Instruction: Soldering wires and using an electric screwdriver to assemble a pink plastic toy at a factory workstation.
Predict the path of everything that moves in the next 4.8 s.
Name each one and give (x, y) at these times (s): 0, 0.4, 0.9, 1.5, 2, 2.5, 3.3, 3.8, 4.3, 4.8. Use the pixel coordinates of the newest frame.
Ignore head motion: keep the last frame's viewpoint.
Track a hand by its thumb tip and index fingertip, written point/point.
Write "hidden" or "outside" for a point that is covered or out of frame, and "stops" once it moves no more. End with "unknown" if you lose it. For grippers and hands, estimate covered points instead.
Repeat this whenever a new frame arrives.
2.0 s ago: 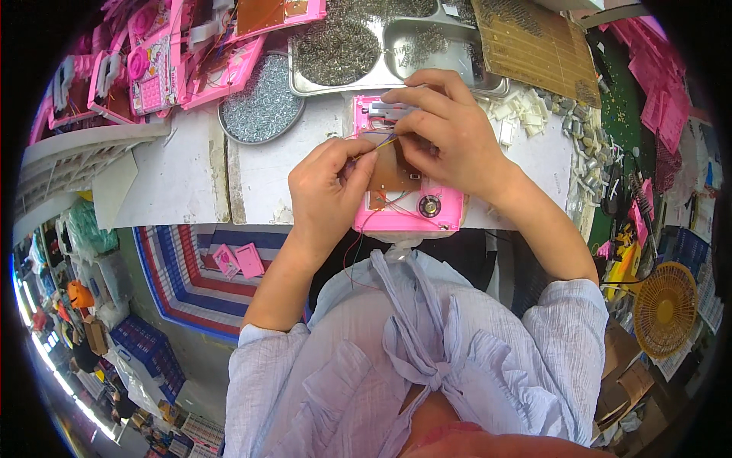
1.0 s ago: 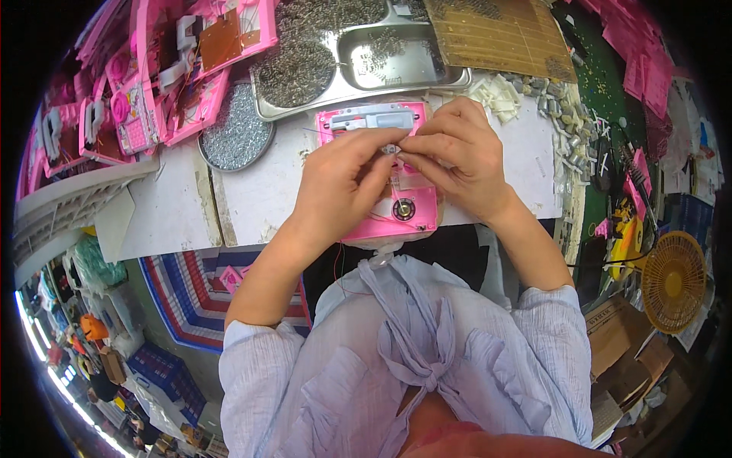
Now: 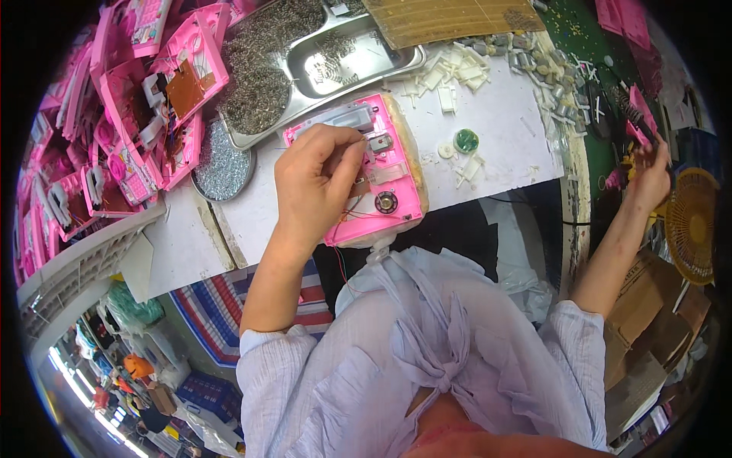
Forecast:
black soldering iron: (647, 140) (629, 165) (481, 142) (475, 154) (471, 152) (467, 152) (467, 154) (470, 154) (473, 155) (477, 150)
left hand: (360, 149)/(358, 144) (374, 158)/(369, 152) stops
right hand: (663, 148)/(658, 151) (652, 197)/(631, 158) (467, 177)/(467, 141) (457, 189)/(463, 163) (456, 187)/(462, 162) (452, 187)/(458, 163) (452, 189)/(458, 163) (456, 187)/(461, 163) (457, 188)/(465, 164) (461, 185)/(468, 160)

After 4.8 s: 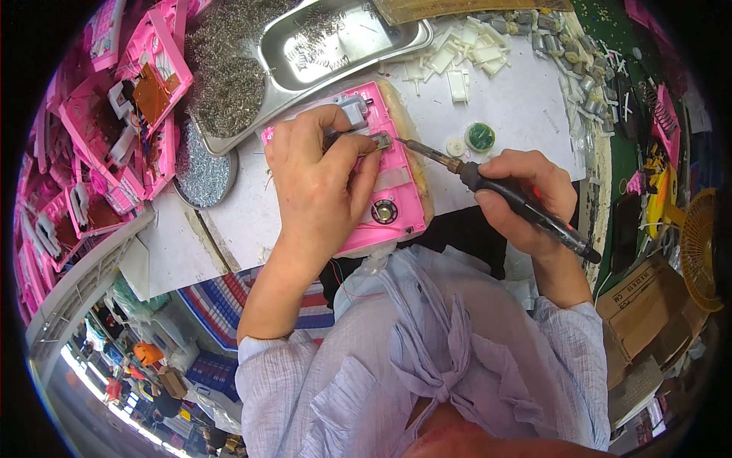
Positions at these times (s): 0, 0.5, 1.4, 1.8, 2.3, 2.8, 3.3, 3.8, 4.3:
pink toy body with circuit board and wires: (379, 177) (379, 174) (388, 176) (390, 176) (390, 176) (350, 173) (330, 187) stops
black soldering iron: (506, 195) (511, 194) (494, 187) (481, 192) (491, 193) (510, 182) (458, 145) (350, 108) (443, 124)
left hand: (371, 157)/(366, 146) (371, 159)/(365, 147) (372, 149)/(363, 146) (373, 148)/(364, 145) (376, 149)/(363, 145) (317, 167)/(284, 138) (311, 149)/(308, 146) (327, 149)/(326, 140) (336, 154)/(325, 154)
right hand: (473, 196)/(484, 168) (481, 196)/(492, 167) (459, 189)/(469, 159) (452, 195)/(462, 170) (462, 192)/(475, 168) (486, 184)/(499, 155) (427, 168)/(428, 109) (326, 133)/(292, 72) (400, 144)/(403, 87)

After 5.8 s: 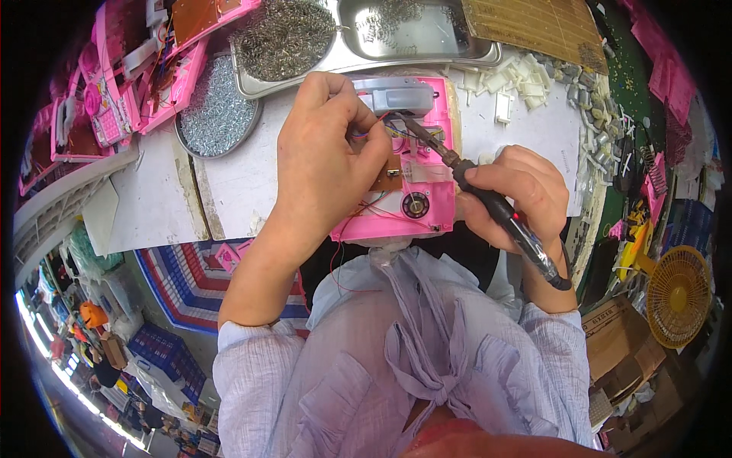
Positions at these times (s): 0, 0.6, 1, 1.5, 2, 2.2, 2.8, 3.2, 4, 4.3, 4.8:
black soldering iron: (486, 195) (486, 190) (484, 187) (490, 190) (511, 191) (524, 192) (557, 210) (552, 211) (513, 180) (523, 235) (513, 232)
left hand: (375, 128)/(364, 127) (375, 127)/(363, 125) (375, 127)/(363, 123) (378, 126)/(366, 121) (377, 126)/(365, 119) (389, 134)/(374, 93) (402, 185)/(408, 117) (409, 177)/(419, 164) (404, 180)/(408, 171) (399, 192)/(403, 182) (397, 193)/(402, 183)
right hand: (457, 188)/(471, 170) (460, 181)/(466, 166) (456, 178)/(464, 161) (462, 182)/(472, 161) (484, 185)/(505, 163) (500, 185)/(520, 162) (530, 197)/(559, 178) (525, 202)/(551, 180) (479, 183)/(493, 143) (501, 234)/(505, 211) (488, 232)/(489, 211)

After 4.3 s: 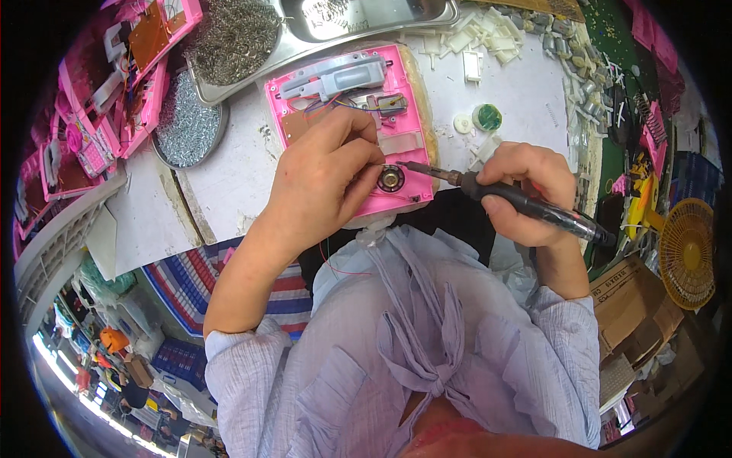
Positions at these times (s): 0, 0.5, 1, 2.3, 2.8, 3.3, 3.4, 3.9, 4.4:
black soldering iron: (509, 197) (498, 195) (513, 196) (500, 198) (522, 186) (507, 192) (507, 191) (501, 207) (521, 203)
right hand: (485, 198)/(484, 173) (471, 198)/(466, 175) (488, 196)/(489, 171) (479, 205)/(478, 178) (500, 184)/(502, 161) (476, 192)/(476, 168) (474, 190)/(475, 167) (475, 204)/(476, 182) (495, 200)/(499, 177)

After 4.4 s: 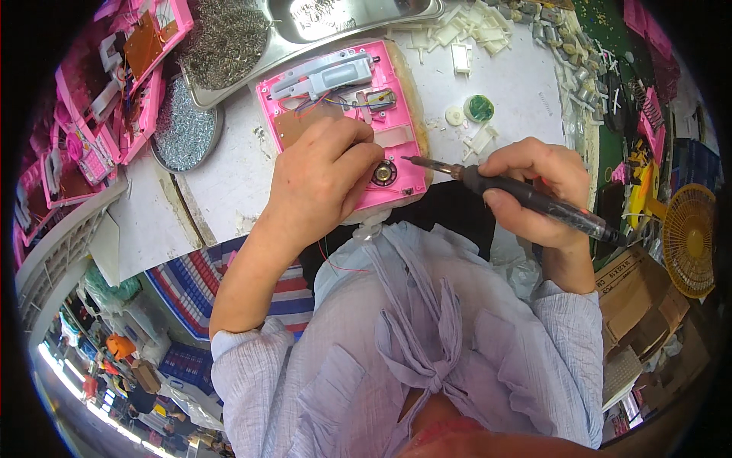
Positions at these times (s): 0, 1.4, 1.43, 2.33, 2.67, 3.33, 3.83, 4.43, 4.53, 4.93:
black soldering iron: (515, 192) (661, 140) stops
pink plastic back cover: hidden hidden hidden hidden hidden hidden (502, 36) (346, 128) stops
left hand: (368, 164)/(376, 152) (341, 179)/(357, 156) (344, 179)/(358, 155) (353, 124)/(357, 97) (349, 107)/(350, 92) (362, 90)/(358, 56) (332, 113)/(319, 42) (301, 170)/(276, 117) (300, 171)/(271, 120) (311, 186)/(282, 144)
right hand: (487, 190)/(490, 167) (559, 126)/(555, 102) (522, 123)/(520, 103) (381, 119)/(388, 107) outside unknown

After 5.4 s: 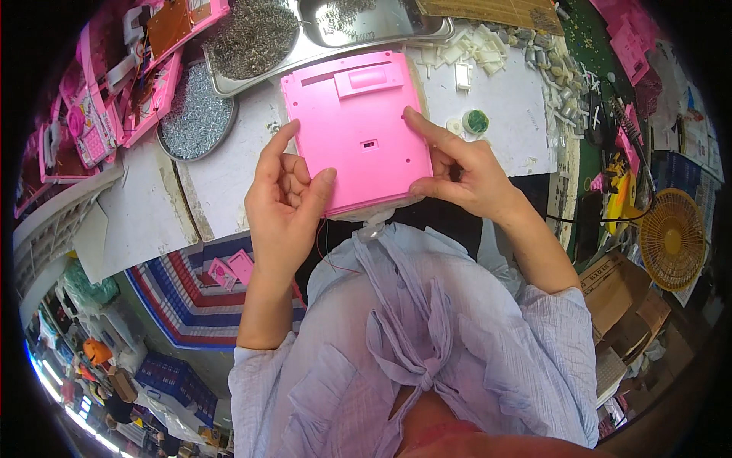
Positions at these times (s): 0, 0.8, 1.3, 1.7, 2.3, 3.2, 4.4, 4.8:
left hand: (322, 172)/(291, 126) (316, 174)/(306, 131) (328, 179)/(290, 132) (326, 203)/(310, 157) (315, 186)/(316, 159) (276, 181)/(271, 161) (224, 128)/(222, 128) (274, 124)/(271, 120)
right hand: (412, 194)/(406, 113) (415, 185)/(406, 112) (406, 191)/(394, 112) (406, 190)/(393, 114) (407, 185)/(388, 123) (396, 190)/(335, 159) (331, 32)/(333, 26) (392, 57)/(387, 49)

